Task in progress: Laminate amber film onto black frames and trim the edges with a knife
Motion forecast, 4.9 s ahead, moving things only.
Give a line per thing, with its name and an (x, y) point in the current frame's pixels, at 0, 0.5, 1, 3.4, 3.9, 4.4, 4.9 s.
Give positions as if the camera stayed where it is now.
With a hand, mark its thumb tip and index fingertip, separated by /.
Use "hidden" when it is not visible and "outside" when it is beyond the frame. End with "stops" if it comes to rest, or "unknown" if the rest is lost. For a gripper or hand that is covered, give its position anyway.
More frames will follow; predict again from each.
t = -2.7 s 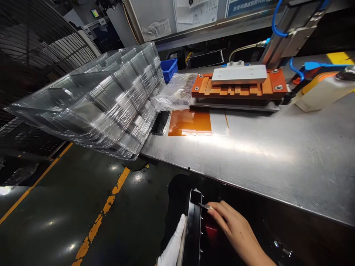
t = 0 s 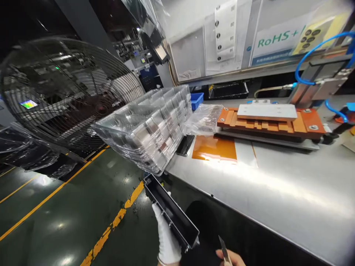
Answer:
black plastic frame: (171, 213) (174, 212) (174, 218) hidden (183, 219) (204, 246) outside
left hand: (156, 204)/(167, 195) (161, 208)/(171, 200) (160, 207)/(175, 199) unknown

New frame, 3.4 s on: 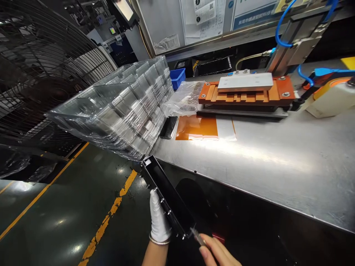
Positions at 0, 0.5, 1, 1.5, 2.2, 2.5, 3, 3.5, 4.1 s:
black plastic frame: hidden (166, 199) (188, 216) (196, 230) (198, 227) (197, 230) (193, 220) (194, 220) (170, 212)
metal trimming knife: hidden hidden hidden (222, 215) (218, 216) (229, 206) (219, 227) (213, 225) (207, 224)

